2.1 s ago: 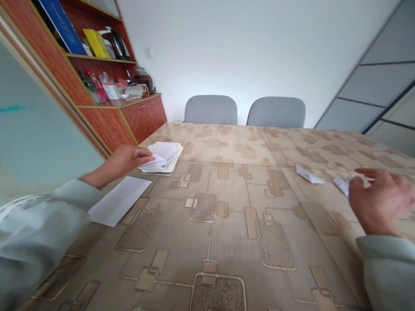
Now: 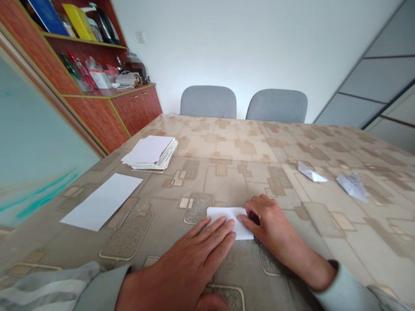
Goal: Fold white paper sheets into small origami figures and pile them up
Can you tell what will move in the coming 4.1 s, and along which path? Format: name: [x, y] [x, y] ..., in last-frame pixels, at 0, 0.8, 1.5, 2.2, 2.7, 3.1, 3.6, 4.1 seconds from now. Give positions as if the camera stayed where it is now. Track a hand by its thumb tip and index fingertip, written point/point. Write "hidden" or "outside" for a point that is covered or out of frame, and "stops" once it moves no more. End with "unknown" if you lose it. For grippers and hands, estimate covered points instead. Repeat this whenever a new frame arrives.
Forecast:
small white paper sheet: [231, 222] [231, 223] [229, 224] [228, 221] [226, 218] [221, 235] [222, 223] [220, 223]
left hand: outside/[235, 239] outside/[237, 245] outside/[224, 247] [218, 250]/[215, 242] [222, 234]/[215, 244] [211, 245]/[215, 246] [212, 224]/[218, 206] [213, 225]/[219, 203]
right hand: [240, 215]/[249, 223] [241, 216]/[247, 221] [240, 231]/[243, 199] [234, 244]/[237, 251] [227, 239]/[235, 248] [231, 240]/[240, 249] [227, 228]/[239, 238] [228, 229]/[232, 212]

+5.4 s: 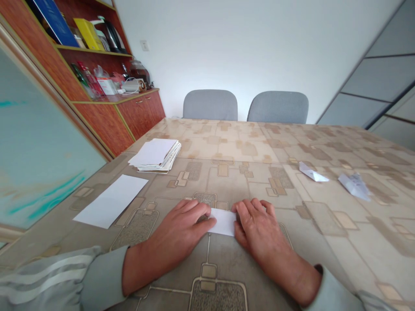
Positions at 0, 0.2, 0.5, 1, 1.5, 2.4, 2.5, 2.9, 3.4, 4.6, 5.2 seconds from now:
small white paper sheet: [223, 222] [226, 223] [229, 223] [229, 221] [225, 217] [225, 215] [225, 215] [226, 212] [227, 219] [236, 229] [232, 227]
left hand: [211, 226]/[215, 225] [223, 225]/[225, 222] [230, 230]/[233, 209] [229, 230]/[224, 238] [220, 234]/[215, 238] [223, 231]/[216, 231] [225, 238]/[218, 234] [220, 227]/[214, 234] [213, 223]/[214, 223] [228, 265]/[236, 248] [227, 265]/[236, 245]
right hand: [240, 220]/[235, 217] [241, 216]/[237, 216] [246, 215]/[241, 214] [235, 245]/[232, 230] [231, 238]/[232, 238] [226, 233]/[230, 237] [226, 234]/[229, 238] [226, 231]/[233, 239] [229, 226]/[239, 239] [245, 232]/[246, 240] [235, 224]/[241, 228]

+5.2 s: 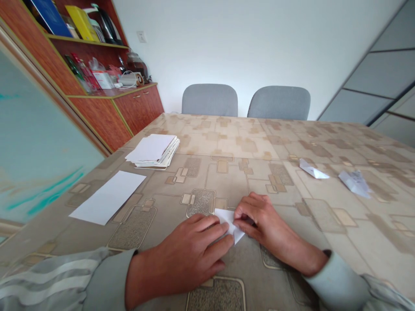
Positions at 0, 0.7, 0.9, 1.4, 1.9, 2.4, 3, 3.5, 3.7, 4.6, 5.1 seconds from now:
small white paper sheet: [231, 224] [234, 221] [237, 222] [236, 225] [235, 226] [235, 228] [236, 230] [238, 231] [239, 212] [236, 217] [240, 218]
left hand: [225, 261]/[234, 242] [228, 261]/[237, 245] [228, 261]/[237, 246] [237, 298]/[242, 253] [237, 294]/[244, 249] [238, 298]/[243, 252] [231, 225]/[227, 216] [234, 220]/[231, 226] [233, 219]/[233, 220] [227, 219]/[219, 222] [231, 226]/[230, 225]
right hand: [234, 221]/[239, 224] [247, 217]/[248, 216] [257, 212]/[256, 216] [244, 222]/[244, 219] [239, 227]/[249, 237] [240, 227]/[243, 235] [246, 226]/[242, 214] [241, 221]/[244, 225] [244, 215]/[247, 224] [246, 221]/[252, 226] [249, 221]/[250, 225]

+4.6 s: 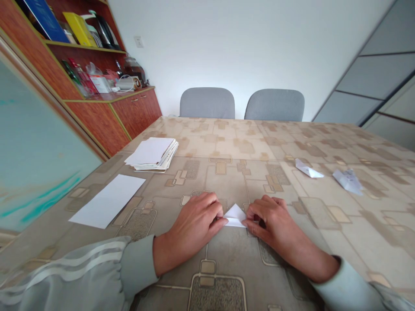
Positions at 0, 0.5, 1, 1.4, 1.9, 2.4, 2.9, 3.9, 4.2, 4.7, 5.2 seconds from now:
small white paper sheet: [235, 217] [239, 218] [235, 212] [236, 222] [241, 221] [242, 233] [239, 209] [232, 213] stops
left hand: [226, 220]/[218, 222] [230, 226]/[229, 225] [233, 223]/[226, 223] [236, 219]/[229, 228] [230, 211]/[231, 221] [234, 221]/[233, 230] [238, 222]/[243, 227] [235, 207]/[228, 212] [234, 206]/[227, 210] [233, 212]/[228, 215] [234, 211]/[228, 198]
right hand: [245, 221]/[251, 225] [248, 220]/[249, 224] [239, 219]/[242, 227] [238, 220]/[243, 228] [254, 209]/[263, 221] [239, 224]/[248, 236] [245, 211]/[243, 216] [234, 219]/[232, 223] [233, 217]/[231, 222] [237, 217]/[232, 211] [242, 216]/[234, 204]

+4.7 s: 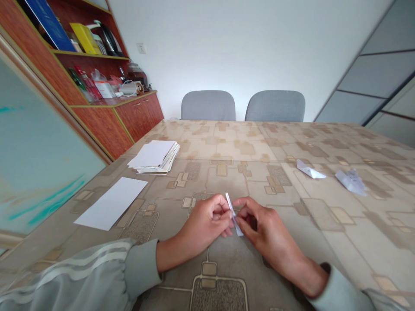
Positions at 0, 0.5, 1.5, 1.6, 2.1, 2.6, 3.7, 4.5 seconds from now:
small white paper sheet: [233, 214] [234, 213] [232, 215] [233, 215] [238, 220] [234, 216] [237, 209] [236, 206]
left hand: [234, 214]/[229, 217] [235, 213]/[229, 200] [225, 217]/[236, 196] [224, 220]/[236, 192] [228, 223]/[232, 205] [221, 213]/[228, 216] [235, 209]/[230, 210] [237, 214]/[232, 215]
right hand: [238, 218]/[233, 213] [243, 218]/[234, 205] [242, 219]/[231, 197] [241, 220]/[233, 196] [249, 217]/[243, 215] [246, 214]/[240, 211] [240, 211]/[239, 216] [241, 210]/[245, 222]

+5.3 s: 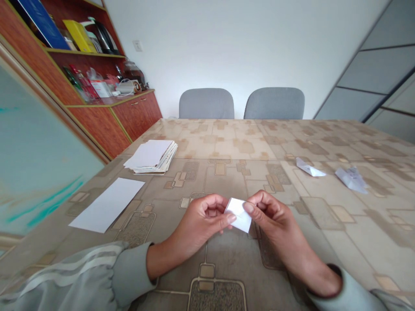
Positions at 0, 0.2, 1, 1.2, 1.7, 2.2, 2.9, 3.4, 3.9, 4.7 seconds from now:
small white paper sheet: [239, 214] [235, 212] [235, 212] [235, 216] [230, 222] [228, 219] [228, 223] stops
left hand: [237, 216]/[233, 213] [232, 213]/[230, 217] [231, 211]/[227, 208] [230, 215]/[232, 219] [231, 230]/[224, 234] [223, 226]/[220, 232] [219, 218]/[217, 221] [219, 216]/[213, 218] [220, 215]/[224, 210] [227, 216]/[218, 226]
right hand: [245, 204]/[250, 215] [241, 210]/[243, 213] [245, 209]/[246, 221] [241, 215]/[239, 219] [237, 233]/[238, 236] [239, 227]/[238, 235] [236, 216]/[236, 221] [238, 216]/[238, 217] [233, 217]/[232, 211] [233, 214]/[240, 224]

